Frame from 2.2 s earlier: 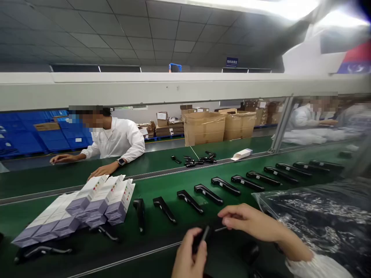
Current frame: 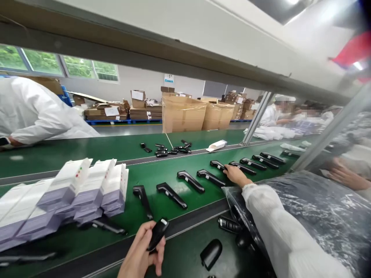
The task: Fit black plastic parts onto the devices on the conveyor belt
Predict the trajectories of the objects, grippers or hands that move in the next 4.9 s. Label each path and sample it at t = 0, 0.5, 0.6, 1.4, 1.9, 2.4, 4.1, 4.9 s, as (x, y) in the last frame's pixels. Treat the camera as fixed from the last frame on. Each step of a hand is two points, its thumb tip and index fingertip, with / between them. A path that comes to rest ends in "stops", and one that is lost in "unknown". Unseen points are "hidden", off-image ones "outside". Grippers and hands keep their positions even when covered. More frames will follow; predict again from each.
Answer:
black plastic cover: (168, 234) (162, 237) (156, 234) hidden hidden hidden hidden hidden
right hand: (225, 171)/(225, 167) (160, 234)/(158, 208) (159, 232)/(158, 209) (163, 206)/(164, 198) outside/(90, 263) (130, 226)/(132, 211) (86, 254)/(93, 238) unknown

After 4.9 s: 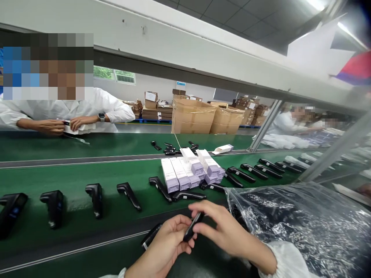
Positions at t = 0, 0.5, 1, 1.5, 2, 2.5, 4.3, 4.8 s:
black plastic cover: (151, 236) (158, 234) (159, 226) (188, 218) hidden hidden hidden hidden
left hand: (193, 233)/(193, 227) (167, 236)/(168, 222) (160, 226)/(163, 220) (185, 219)/(189, 216) (227, 237)/(231, 226) (193, 212)/(197, 210) (177, 233)/(182, 240) unknown
right hand: (197, 229)/(190, 208) (214, 199)/(203, 191) (218, 198)/(211, 190) (211, 196)/(208, 187) (203, 192)/(200, 188) (203, 185)/(205, 185) (188, 224)/(180, 221) (207, 190)/(205, 187)

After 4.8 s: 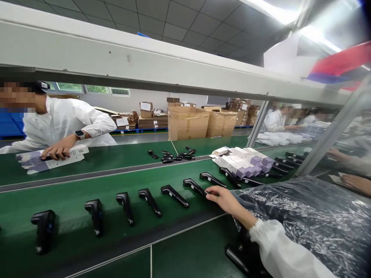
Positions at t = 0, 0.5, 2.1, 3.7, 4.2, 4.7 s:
black plastic cover: hidden hidden hidden hidden (198, 246) (189, 228)
right hand: (207, 196)/(205, 193) (202, 184)/(204, 177) (195, 194)/(191, 190) (195, 188)/(197, 185) (201, 193)/(198, 190) (198, 190)/(200, 190)

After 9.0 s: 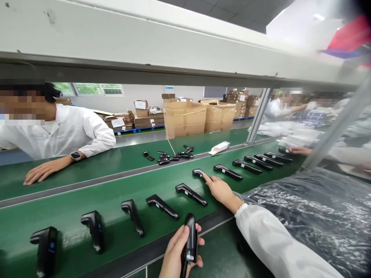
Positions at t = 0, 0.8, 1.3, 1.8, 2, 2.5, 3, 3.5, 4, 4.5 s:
black plastic cover: (190, 238) (188, 237) (189, 245) (190, 254) (190, 258) (228, 213) (236, 179) (243, 178) hidden hidden
black plastic cover: hidden hidden hidden hidden hidden hidden hidden (226, 202) (232, 194) (255, 193)
left hand: (190, 224)/(199, 227) (184, 232)/(198, 236) unknown

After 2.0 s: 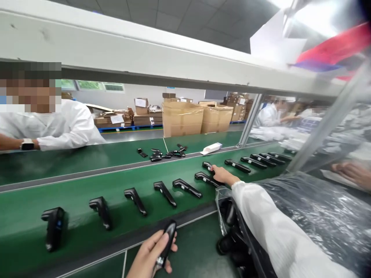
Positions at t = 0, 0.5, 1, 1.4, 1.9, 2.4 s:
black plastic cover: (166, 243) (205, 207) (217, 177) (226, 177) hidden hidden
black plastic cover: hidden hidden hidden (205, 197) (212, 190) (233, 191)
left hand: (170, 231)/(176, 236) (204, 198)/(211, 204) (220, 178)/(222, 189) (212, 195)/(213, 193) (213, 187)/(210, 185) (230, 175)/(231, 179)
right hand: (216, 174)/(211, 170) (215, 168)/(217, 166) (220, 178)/(209, 168) (229, 181)/(227, 180) (223, 174)/(224, 170) (236, 175)/(235, 176)

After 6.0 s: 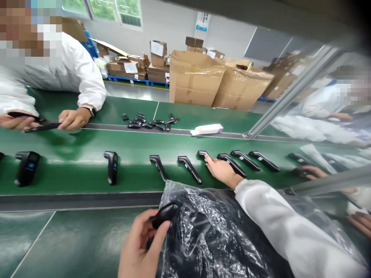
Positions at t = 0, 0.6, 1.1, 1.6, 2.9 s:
black plastic cover: (165, 215) (193, 198) hidden hidden hidden
left hand: (165, 227)/(157, 217) (177, 229)/(170, 209) unknown
right hand: (208, 166)/(206, 157) (198, 201)/(192, 199) (216, 178)/(211, 160) (215, 169)/(214, 155) (199, 169)/(206, 158)

